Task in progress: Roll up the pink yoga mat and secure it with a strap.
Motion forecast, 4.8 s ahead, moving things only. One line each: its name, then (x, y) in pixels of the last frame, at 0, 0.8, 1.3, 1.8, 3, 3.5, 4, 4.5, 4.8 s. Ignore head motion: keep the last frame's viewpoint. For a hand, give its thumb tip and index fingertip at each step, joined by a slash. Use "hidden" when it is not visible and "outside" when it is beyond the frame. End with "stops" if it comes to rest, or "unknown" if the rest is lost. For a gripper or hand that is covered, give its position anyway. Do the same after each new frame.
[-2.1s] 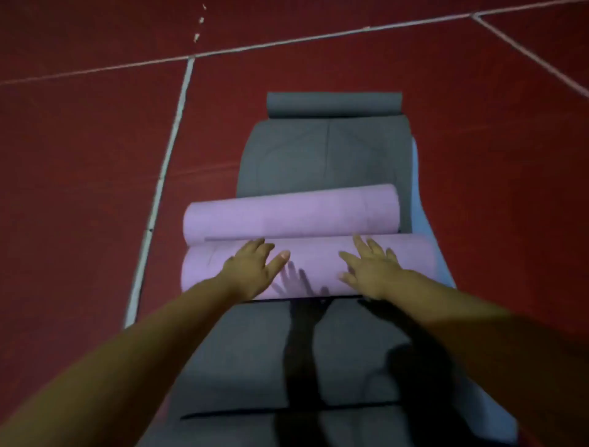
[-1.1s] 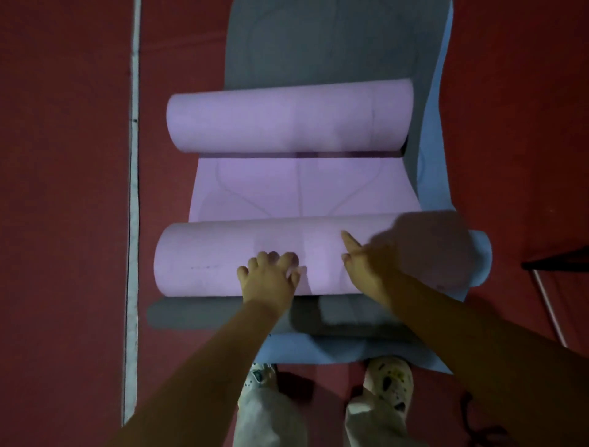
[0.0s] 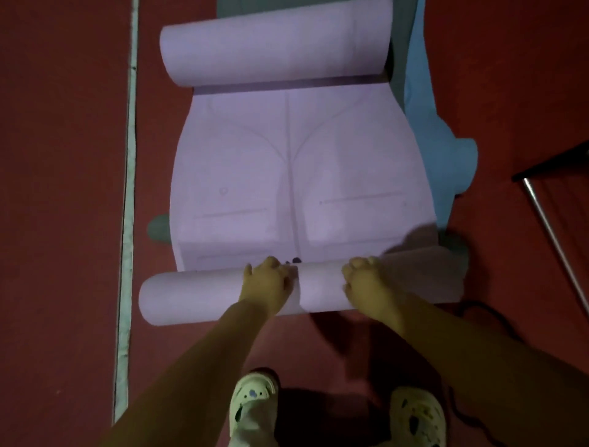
pink yoga mat: (296, 175) (288, 269) outside outside outside outside outside outside outside
left hand: (291, 276)/(291, 267) (270, 339)/(270, 327) outside outside outside outside outside outside outside
right hand: (346, 291)/(347, 277) (337, 341)/(335, 324) outside outside outside outside outside outside outside

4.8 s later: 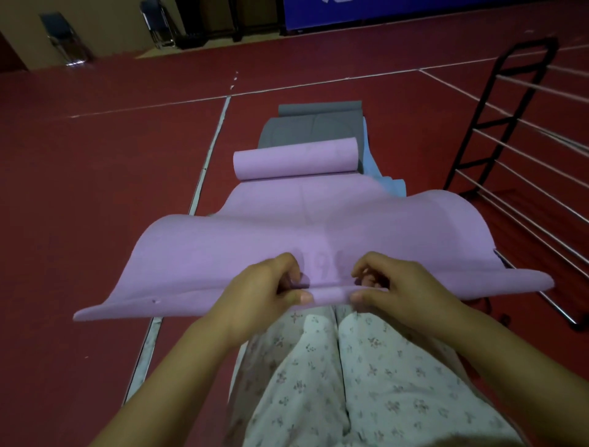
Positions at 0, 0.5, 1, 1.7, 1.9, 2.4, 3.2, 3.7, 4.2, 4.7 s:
pink yoga mat: (315, 232) (314, 229) (315, 228) (313, 221) (314, 220) (312, 220) (314, 216) (313, 212) (311, 206) (311, 201)
left hand: (309, 295)/(297, 284) (308, 282)/(318, 284) (315, 311)/(315, 284) (311, 286)/(321, 269) (313, 282)/(315, 256) (302, 294)/(297, 271) (302, 261)/(291, 252) (307, 249)/(300, 240) (296, 249)/(303, 234) (296, 233)/(301, 209)
right hand: (350, 295)/(352, 284) (346, 282)/(351, 280) (367, 290)/(362, 278) (360, 280)/(369, 277) (356, 275)/(365, 278) (352, 265)/(359, 263) (349, 264)/(353, 255) (349, 249)/(346, 244) (348, 240)/(360, 239) (361, 280)/(365, 235)

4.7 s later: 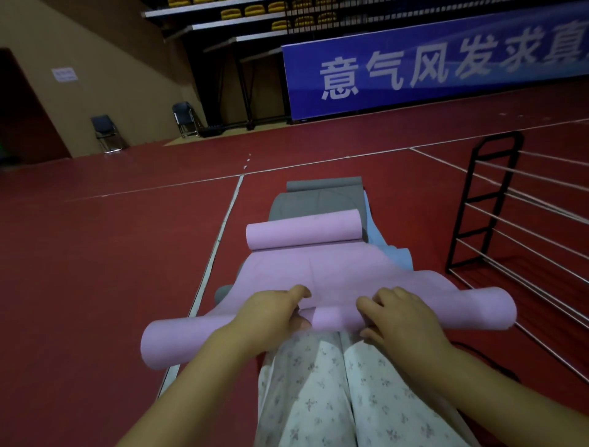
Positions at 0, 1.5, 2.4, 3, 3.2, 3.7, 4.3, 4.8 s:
pink yoga mat: (320, 281) (322, 279) (332, 312) (328, 320) (329, 319) (332, 315) (321, 303) (329, 292)
left hand: (307, 312)/(311, 289) (313, 302)/(306, 286) (315, 369)/(307, 341) (320, 384)/(320, 363) (322, 374)/(320, 366) (322, 368)/(319, 347) (319, 392)/(312, 352) (331, 338)/(325, 321)
right hand: (373, 360)/(372, 314) (352, 306)/(347, 282) (388, 368)/(387, 338) (384, 388)/(369, 354) (382, 382)/(366, 353) (373, 375)/(358, 350) (359, 356)/(345, 335) (358, 332)/(341, 315)

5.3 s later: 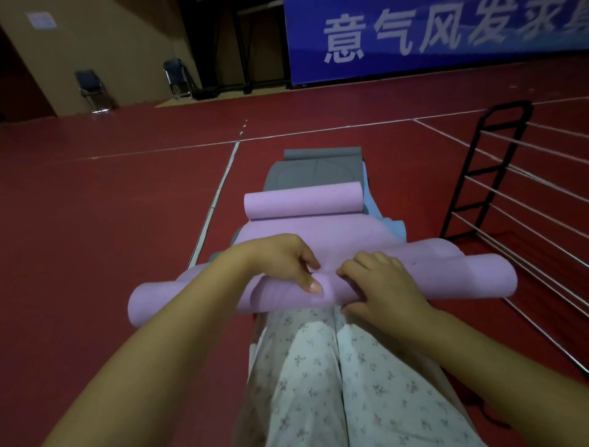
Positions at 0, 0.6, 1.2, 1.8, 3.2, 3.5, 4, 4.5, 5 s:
pink yoga mat: (324, 253) (318, 251) (316, 244) (319, 239) (327, 285) (322, 287) (325, 284) (320, 276) (321, 262)
left hand: (319, 289)/(320, 267) (313, 298)/(310, 266) (317, 278)/(315, 252) (316, 283)/(313, 258) (310, 369)/(316, 322) (315, 362)/(315, 325) (313, 341)/(314, 319) (321, 344)/(316, 304) (321, 310)/(323, 284)
right hand: (351, 321)/(345, 284) (338, 298)/(338, 266) (337, 271)/(334, 261) (345, 301)/(333, 256) (352, 366)/(337, 319) (342, 355)/(329, 324) (346, 365)/(328, 312) (332, 340)/(321, 295) (335, 306)/(319, 280)

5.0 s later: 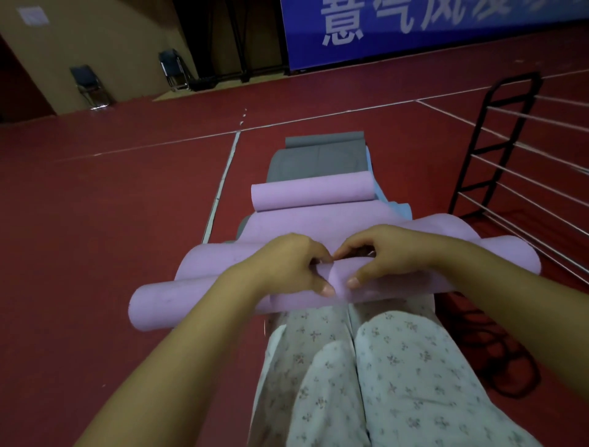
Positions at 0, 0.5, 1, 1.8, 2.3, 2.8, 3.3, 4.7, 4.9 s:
pink yoga mat: (331, 241) (332, 241) (325, 235) (327, 223) (326, 222) (326, 225) (330, 227) (333, 260) (327, 256)
left hand: (333, 287)/(334, 262) (328, 271)/(332, 260) (324, 269)/(326, 252) (321, 256)/(325, 227) (321, 260)/(320, 219) (321, 253)/(322, 217) (317, 264)/(319, 217) (324, 318)/(332, 288) (323, 307)/(318, 261)
right hand: (346, 283)/(330, 259) (347, 298)/(337, 252) (341, 277)/(331, 247) (341, 264)/(329, 229) (342, 262)/(331, 226) (340, 255)/(326, 217) (354, 256)/(351, 224) (355, 327)/(328, 279) (350, 313)/(325, 268)

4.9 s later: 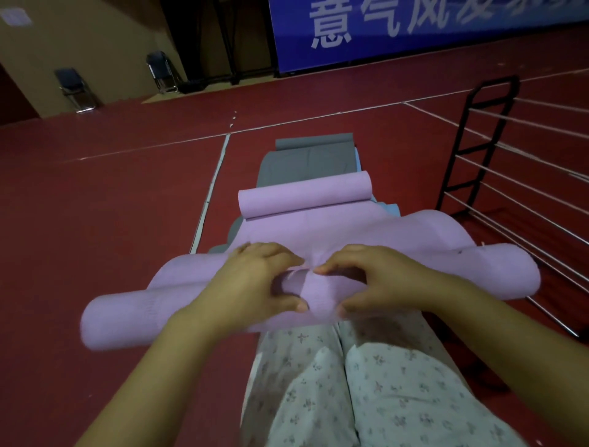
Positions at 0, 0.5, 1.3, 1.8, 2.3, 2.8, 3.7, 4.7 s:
pink yoga mat: (313, 256) (312, 246) (321, 234) (317, 229) (323, 236) (325, 231) (321, 230) (325, 281)
left hand: (309, 307)/(304, 262) (322, 312)/(329, 258) (314, 274)/(319, 238) (322, 285)/(329, 245) (321, 259)/(326, 222) (317, 238)/(323, 216) (306, 259)/(312, 215) (310, 323)/(320, 282)
right hand: (335, 313)/(311, 268) (332, 285)/(311, 259) (341, 288)/(324, 249) (341, 263)/(320, 236) (329, 249)/(317, 228) (341, 267)/(332, 222) (340, 268)/(329, 219) (351, 330)/(333, 281)

